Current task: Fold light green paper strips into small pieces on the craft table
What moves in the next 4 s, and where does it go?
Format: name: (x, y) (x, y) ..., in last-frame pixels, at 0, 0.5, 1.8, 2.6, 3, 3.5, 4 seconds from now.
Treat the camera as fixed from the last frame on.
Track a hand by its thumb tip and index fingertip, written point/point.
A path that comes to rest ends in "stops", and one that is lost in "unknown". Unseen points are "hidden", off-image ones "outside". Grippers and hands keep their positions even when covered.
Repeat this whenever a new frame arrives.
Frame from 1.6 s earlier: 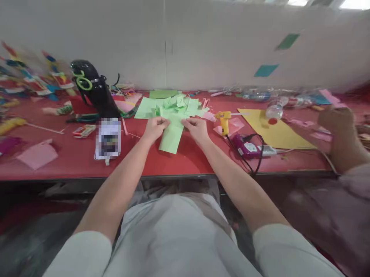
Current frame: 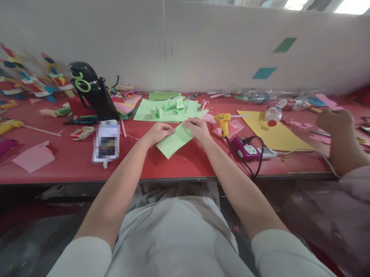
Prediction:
light green paper strip: (175, 140) (178, 132) (165, 120) (175, 136) (174, 137) (174, 132) (177, 136)
left hand: (178, 131)/(176, 134) (165, 129)/(163, 132) (152, 115)/(153, 117) (171, 130)/(168, 127) (170, 129)/(170, 126) (171, 128)/(167, 122) (176, 131)/(173, 128)
right hand: (182, 124)/(182, 126) (190, 119)/(190, 122) (188, 120)/(189, 128) (177, 131)/(176, 129) (179, 130)/(176, 128) (180, 127)/(178, 119) (177, 128)/(176, 128)

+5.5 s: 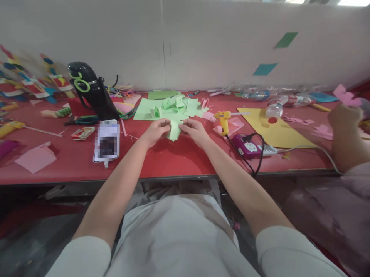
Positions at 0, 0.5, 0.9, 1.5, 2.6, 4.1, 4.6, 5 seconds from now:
light green paper strip: (175, 130) (176, 128) (181, 134) (177, 129) (177, 133) (179, 132) (181, 132) (180, 136)
left hand: (174, 126)/(174, 125) (174, 124)/(173, 120) (176, 127)/(176, 124) (171, 126)/(170, 120) (175, 129)/(171, 124) (176, 127)/(170, 125) (177, 131)/(173, 131) (177, 133)/(174, 133)
right hand: (179, 125)/(181, 127) (179, 125)/(177, 119) (178, 133)/(175, 117) (180, 126)/(180, 122) (177, 126)/(178, 126) (180, 125)/(180, 125) (180, 125)/(182, 125) (180, 129)/(183, 131)

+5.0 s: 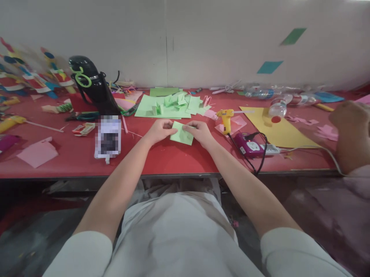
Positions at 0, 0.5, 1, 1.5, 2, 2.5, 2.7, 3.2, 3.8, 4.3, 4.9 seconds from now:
light green paper strip: (182, 134) (178, 129) (181, 131) (181, 131) (183, 128) (183, 127) (182, 128) (182, 129) (183, 127) (187, 127) (183, 129)
left hand: (179, 131)/(176, 130) (178, 128)/(174, 126) (182, 131)/(178, 129) (179, 127)/(178, 127) (181, 127)/(182, 128) (182, 127)/(182, 130) (181, 127)/(181, 128) (179, 126)/(179, 119) (176, 125)/(174, 121) (181, 131)/(179, 131) (179, 129)/(173, 124)
right hand: (183, 127)/(185, 129) (185, 120)/(184, 122) (181, 125)/(183, 130) (182, 125)/(188, 130) (182, 126)/(184, 129) (183, 125)/(186, 129) (183, 124)/(184, 127) (187, 120)/(185, 127) (182, 127)/(182, 123) (188, 120)/(188, 124) (183, 124)/(182, 125)

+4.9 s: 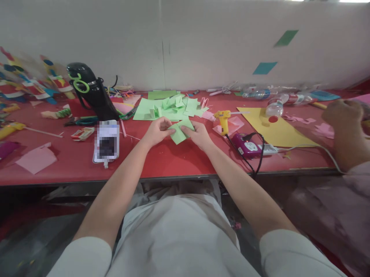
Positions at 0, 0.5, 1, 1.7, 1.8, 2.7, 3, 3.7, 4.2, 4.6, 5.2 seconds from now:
left hand: (176, 131)/(170, 127) (178, 133)/(174, 129) (176, 126)/(174, 129) (175, 124)/(172, 127) (176, 124)/(172, 127) (178, 130)/(177, 127) (178, 129)/(175, 123) (179, 129)/(178, 123) stops
right hand: (180, 127)/(180, 127) (178, 130)/(181, 131) (181, 128)/(178, 126) (176, 130)/(173, 122) (176, 130)/(173, 122) (177, 129)/(179, 131) (177, 129)/(181, 132) (177, 131)/(183, 131) (178, 130)/(183, 131) (179, 126)/(180, 128) (180, 125)/(180, 126)

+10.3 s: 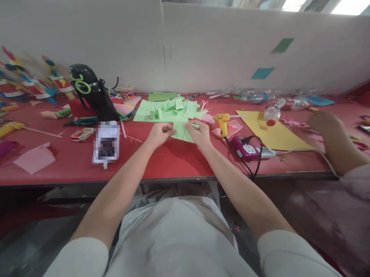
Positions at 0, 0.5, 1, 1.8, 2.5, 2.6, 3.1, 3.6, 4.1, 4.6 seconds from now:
left hand: (179, 132)/(173, 133) (180, 135)/(174, 133) (177, 127)/(172, 130) (175, 125)/(173, 127) (179, 130)/(178, 129) (179, 130)/(178, 129) (179, 127)/(179, 130) (178, 128)/(178, 132) (176, 129)/(176, 132) (175, 127)/(175, 131)
right hand: (185, 123)/(185, 126) (186, 122)/(186, 125) (181, 126)/(181, 128) (178, 129)/(183, 128) (180, 126)/(181, 126) stops

